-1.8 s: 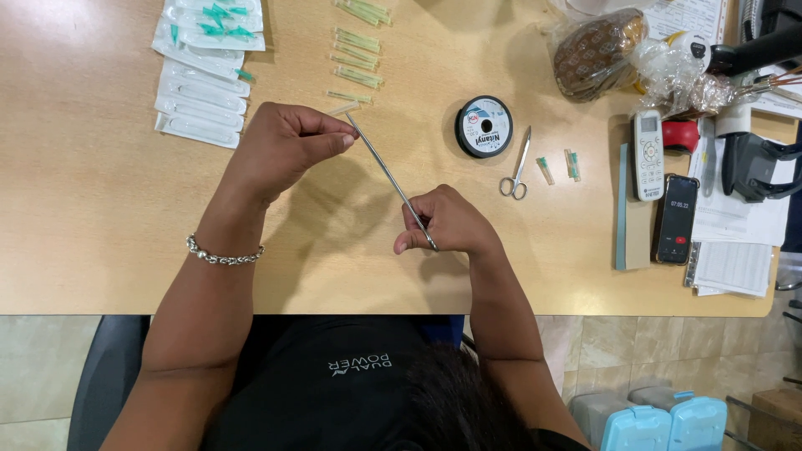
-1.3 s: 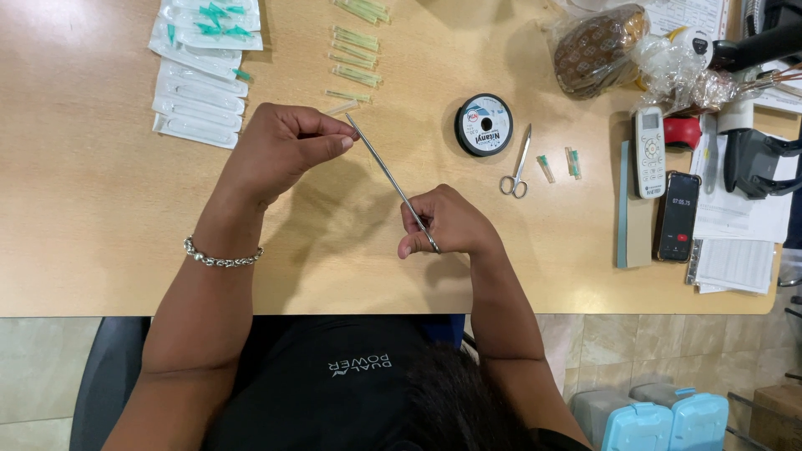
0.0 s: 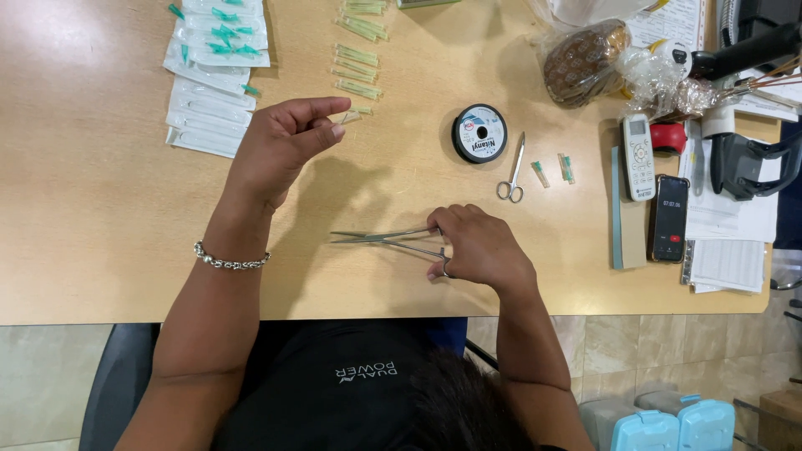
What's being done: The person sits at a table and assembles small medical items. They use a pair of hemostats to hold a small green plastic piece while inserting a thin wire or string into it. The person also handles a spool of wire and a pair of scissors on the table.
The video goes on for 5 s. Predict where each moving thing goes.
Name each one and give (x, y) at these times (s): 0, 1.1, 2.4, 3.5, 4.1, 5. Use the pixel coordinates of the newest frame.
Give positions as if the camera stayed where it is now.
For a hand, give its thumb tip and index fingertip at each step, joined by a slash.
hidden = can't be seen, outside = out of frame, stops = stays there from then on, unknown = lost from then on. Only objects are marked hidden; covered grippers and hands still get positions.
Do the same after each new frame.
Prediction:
steel hemostat forceps: (390, 241) (404, 211) stops
thin needle with yellow hub: (346, 119) (396, 155) (386, 156) (405, 161) (417, 155) (396, 141)
left hand: (344, 131)/(344, 105) (394, 168)/(392, 164) (381, 152)/(384, 133) (391, 179)/(401, 160) (397, 185)/(405, 164) (385, 153)/(371, 174)
right hand: (428, 278)/(438, 233) (405, 140)/(401, 146) (391, 164)/(387, 165) (417, 150)/(406, 153) (423, 143)/(415, 147) (411, 151)/(409, 152)

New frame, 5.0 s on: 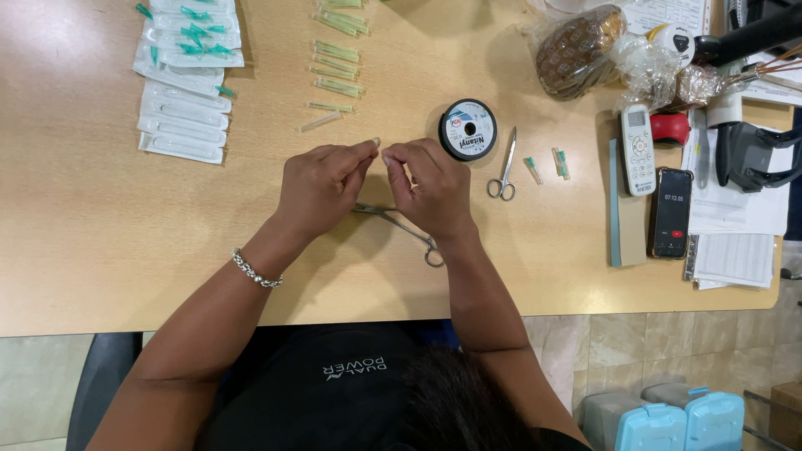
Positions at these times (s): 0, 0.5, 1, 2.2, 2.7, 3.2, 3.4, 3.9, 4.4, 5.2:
thin needle with yellow hub: (377, 144) (376, 161) (377, 164) (369, 159) (381, 168) (379, 178) (380, 179) (373, 191) (370, 183) (376, 168)
left hand: (366, 157)/(352, 179) (378, 181)/(382, 161) (378, 178)/(381, 165) (369, 153)/(369, 142) (375, 172)/(372, 156) (374, 182)/(364, 153) (371, 183)/(365, 155) (365, 196)/(366, 157) (362, 188)/(366, 149) (367, 176)/(364, 138)
right hand: (392, 154)/(390, 155) (388, 157)/(382, 158) (388, 158)/(383, 157) (377, 163)/(374, 168) (387, 171)/(403, 148) (383, 175)/(396, 159) (382, 178)/(394, 155) (370, 202)/(368, 180) (373, 183)/(369, 179) (382, 166)/(383, 167)

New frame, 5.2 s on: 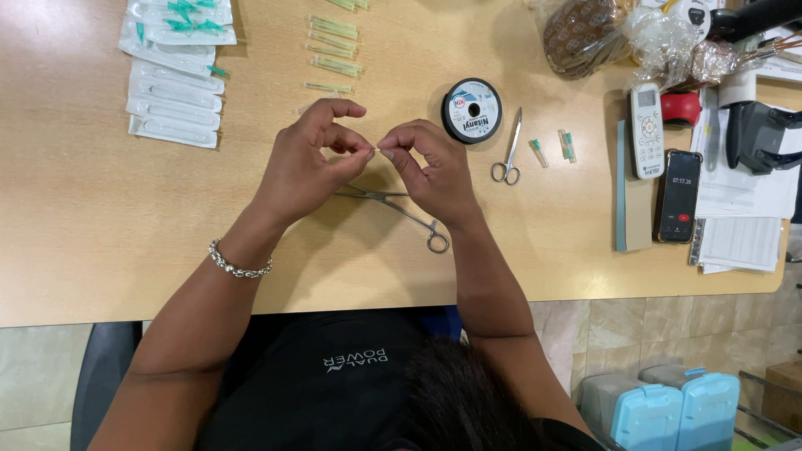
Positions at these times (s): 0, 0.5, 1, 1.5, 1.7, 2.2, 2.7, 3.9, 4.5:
left hand: (367, 158)/(363, 116) (369, 152)/(375, 147) (367, 151)/(373, 150) (366, 142)/(371, 140) (364, 141)/(367, 141) (373, 152)/(377, 154) (367, 149)/(373, 153) (361, 154)/(362, 155) (359, 155)/(364, 157)
right hand: (383, 146)/(383, 148) (386, 143)/(385, 144) (388, 140)/(387, 134) (381, 141)/(392, 115) (365, 166)/(394, 103) (368, 167)/(365, 118) (373, 165)/(370, 125) (362, 171)/(363, 128) (374, 148)/(366, 144)

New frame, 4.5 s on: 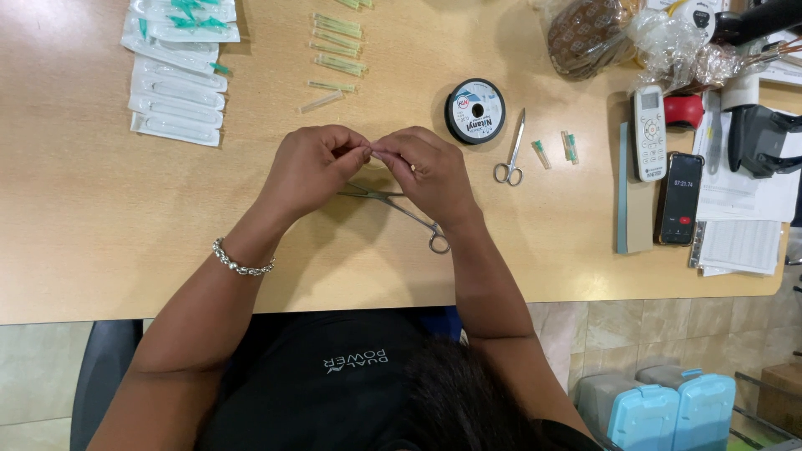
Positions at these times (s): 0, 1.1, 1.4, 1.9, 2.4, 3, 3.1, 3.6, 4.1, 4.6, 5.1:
thin needle with yellow hub: (371, 149) (375, 139) (380, 139) (377, 141) (370, 149) (374, 152) (375, 150) (391, 138) stops
clear plastic needle cap: (322, 101) (322, 101) (322, 101) (322, 101) (322, 101) (322, 101) (322, 101) (326, 102) (329, 109) (366, 136) (371, 139)
left hand: (363, 155)/(368, 157) (363, 141)/(362, 145) (363, 144)/(360, 145) (373, 151)/(368, 155) (364, 149)/(368, 151) (369, 155)/(368, 156) (371, 154)/(369, 155) (333, 115)/(323, 102) (324, 111)/(320, 110) (364, 134)/(377, 133) (366, 135)/(377, 134)
right hand: (378, 148)/(371, 144) (373, 154)/(384, 125) (362, 169)/(381, 111) (374, 161)/(365, 128) (366, 153)/(364, 135) (379, 148)/(373, 146) (381, 146)/(375, 147) (398, 137)/(394, 138) (402, 132)/(399, 135) (406, 136)/(402, 139) (399, 139)/(396, 141)

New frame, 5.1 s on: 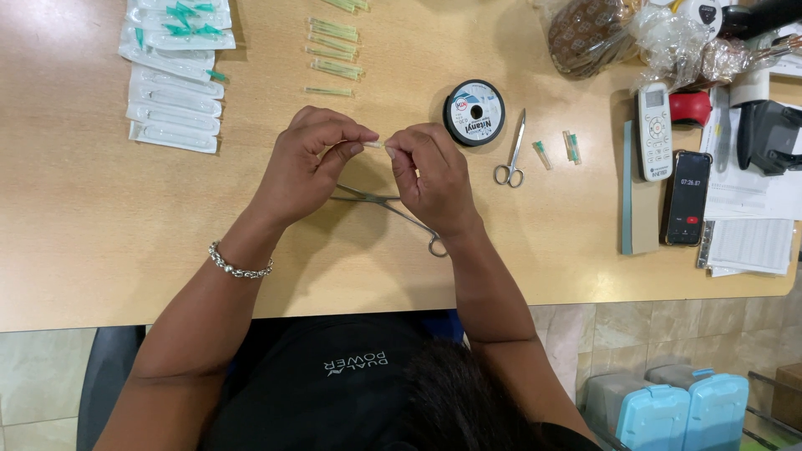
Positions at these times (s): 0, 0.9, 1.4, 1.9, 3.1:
thin needle with yellow hub: (385, 145) (377, 143) (374, 149) (374, 138) (359, 151)
clear plastic needle cap: (365, 144) (365, 142) (367, 149) (365, 141) (348, 153)
left hand: (361, 140)/(372, 139) (361, 140)/(368, 138) (361, 142)/(370, 148) (352, 141)/(377, 135) (372, 162)/(373, 162)
right hand: (393, 144)/(391, 145) (388, 144)/(385, 142) (375, 156)/(379, 129) (385, 164)/(398, 107) (370, 170)/(366, 144)

